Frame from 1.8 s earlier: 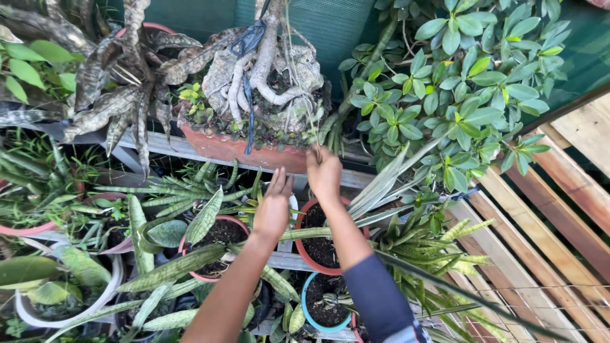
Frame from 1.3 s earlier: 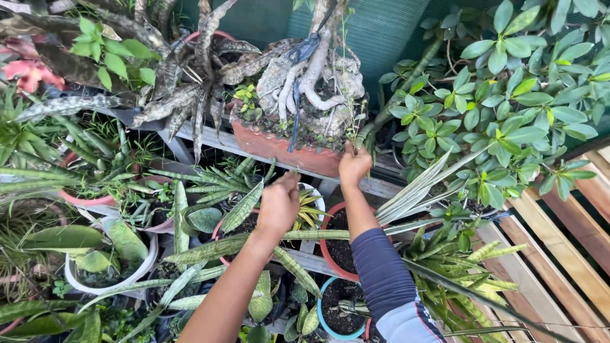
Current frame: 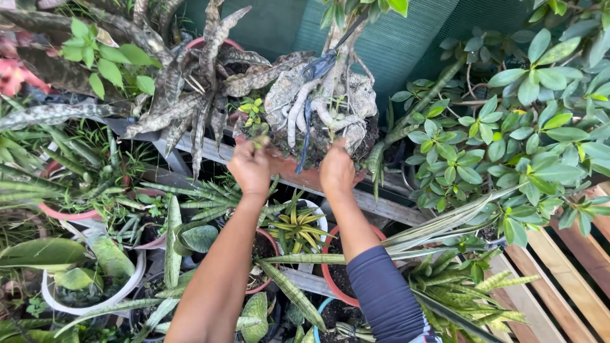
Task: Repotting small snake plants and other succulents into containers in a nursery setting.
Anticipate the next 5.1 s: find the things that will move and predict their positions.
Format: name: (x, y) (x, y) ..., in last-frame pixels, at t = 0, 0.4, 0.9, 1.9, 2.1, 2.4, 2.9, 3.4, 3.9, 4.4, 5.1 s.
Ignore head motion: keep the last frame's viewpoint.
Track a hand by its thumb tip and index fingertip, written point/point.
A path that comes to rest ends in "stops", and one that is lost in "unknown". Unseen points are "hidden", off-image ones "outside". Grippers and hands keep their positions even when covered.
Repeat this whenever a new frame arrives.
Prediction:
long thin weed stem: (335, 112) (336, 112) (340, 110) (340, 110) (339, 111) (338, 110) (336, 109) (337, 110) (335, 110) (334, 112) (325, 124)
bunch of small leafy weeds: (254, 118) (254, 118) (247, 98) (232, 97) (230, 97) (235, 98) (253, 106) (247, 111) (242, 115) (251, 128) (265, 195)
left hand: (261, 143)/(259, 146) (236, 109)/(234, 106) (250, 103)/(244, 102) (244, 101)/(230, 108) (244, 99)/(234, 103) (243, 100)/(234, 104) (242, 107)/(250, 92) (252, 103)/(251, 100) (237, 124)/(231, 126) (264, 146)/(260, 141) (279, 208)/(279, 211)

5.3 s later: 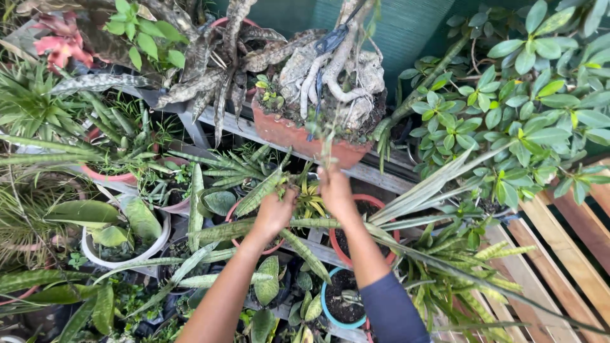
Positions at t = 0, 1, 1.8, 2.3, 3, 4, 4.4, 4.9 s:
long thin weed stem: (329, 138) outside outside hidden hidden hidden hidden hidden
bunch of small leafy weeds: (281, 186) outside outside outside outside outside hidden hidden
left hand: (293, 192)/(291, 206) outside outside outside outside outside (88, 325)/(94, 317) (188, 227)/(175, 229)
right hand: (321, 169)/(323, 168) outside outside outside outside outside (144, 318)/(145, 314) (200, 224)/(201, 214)

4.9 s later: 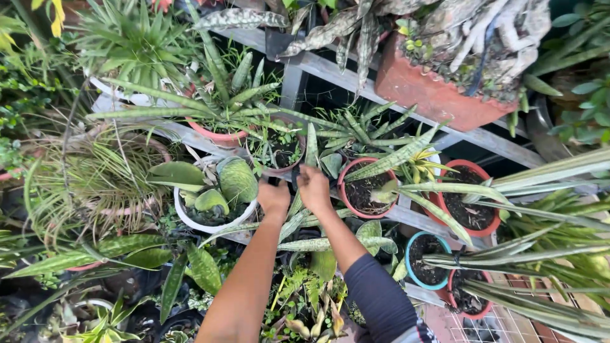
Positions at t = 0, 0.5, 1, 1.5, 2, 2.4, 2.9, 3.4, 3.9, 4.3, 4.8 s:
small green plant sprig: hidden hidden hidden hidden hidden hidden hidden (308, 145) (293, 157) (283, 165) (308, 187)
left hand: (283, 180)/(267, 181) (282, 170)/(281, 174) (280, 170)/(280, 178) (279, 171)/(280, 178) (279, 170)/(280, 180) (282, 171)/(275, 181) (282, 172)/(272, 179) (279, 171)/(245, 162) (266, 176)/(267, 173) (272, 177)/(270, 179) (294, 200)/(290, 200)
right hand: (300, 177)/(300, 166) (286, 153)/(292, 138) (288, 144)/(284, 128) (279, 146)/(275, 133) (289, 142)/(285, 136) (293, 161)/(296, 157) (292, 162)/(293, 160) (306, 155)/(306, 150) (284, 159)/(287, 158) (292, 159)/(291, 158) (299, 195)/(300, 183)

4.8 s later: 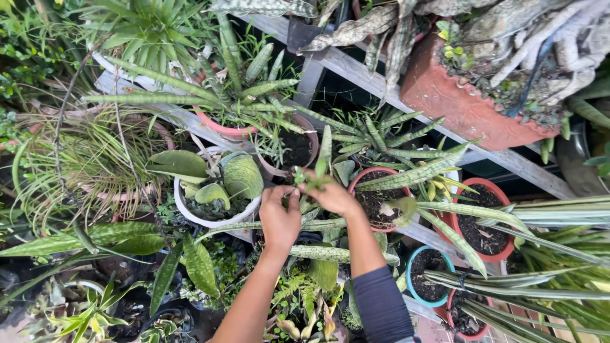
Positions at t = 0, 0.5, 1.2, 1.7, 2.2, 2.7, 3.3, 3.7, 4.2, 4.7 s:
small green plant sprig: (311, 179) (345, 227) outside outside hidden hidden hidden hidden hidden hidden
left hand: (294, 191)/(290, 190) (329, 237)/(323, 233) outside outside outside (383, 244)/(379, 237) (308, 162)/(307, 154) (313, 160)/(313, 165) (309, 159)/(311, 163) (309, 158)/(311, 159)
right hand: (300, 186)/(302, 173) (336, 235)/(331, 236) outside outside outside (383, 228)/(385, 222) (349, 146)/(346, 139) (362, 92)/(362, 80) (363, 103)/(369, 100) (365, 112)/(367, 113)

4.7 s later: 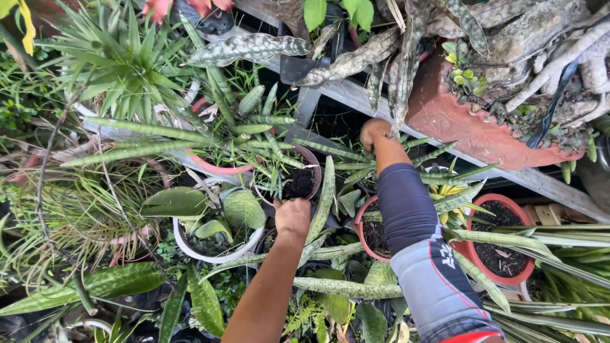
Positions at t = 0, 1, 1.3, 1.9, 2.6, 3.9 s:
right hand: (362, 151)/(365, 152) (352, 157)/(353, 157) (350, 160)/(353, 160) (341, 131)/(344, 140) (333, 143)/(331, 145) (381, 193)/(384, 184)

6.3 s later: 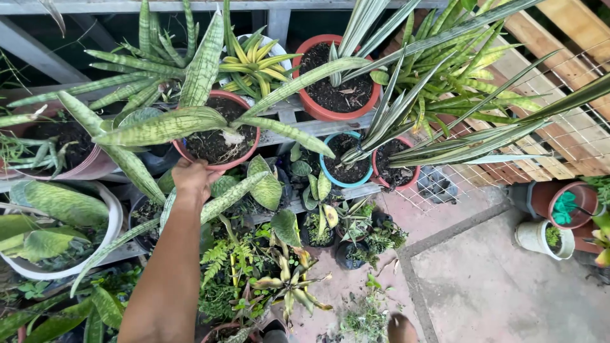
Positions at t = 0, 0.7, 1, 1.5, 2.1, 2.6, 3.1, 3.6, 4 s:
red round pot with broad-leaved snake plant: (217, 131) (219, 135) (224, 134) (220, 133) (232, 138) (243, 142) (224, 139) (228, 134) (211, 127)
left hand: (205, 162)/(204, 159) (205, 164)/(202, 150) (207, 160)/(205, 149) (205, 160)/(199, 151) (217, 167)/(210, 149) (200, 168)/(183, 158) (92, 162)/(88, 165) (90, 168)/(95, 168) (93, 168)/(98, 167)
right hand: (388, 311)/(390, 307) (265, 123)/(261, 120) (251, 121)/(247, 122) (288, 162)/(285, 162) (307, 204)/(308, 203) (264, 159)/(264, 153) (232, 201)/(240, 190) (211, 172)/(200, 153) (182, 153)/(177, 139)

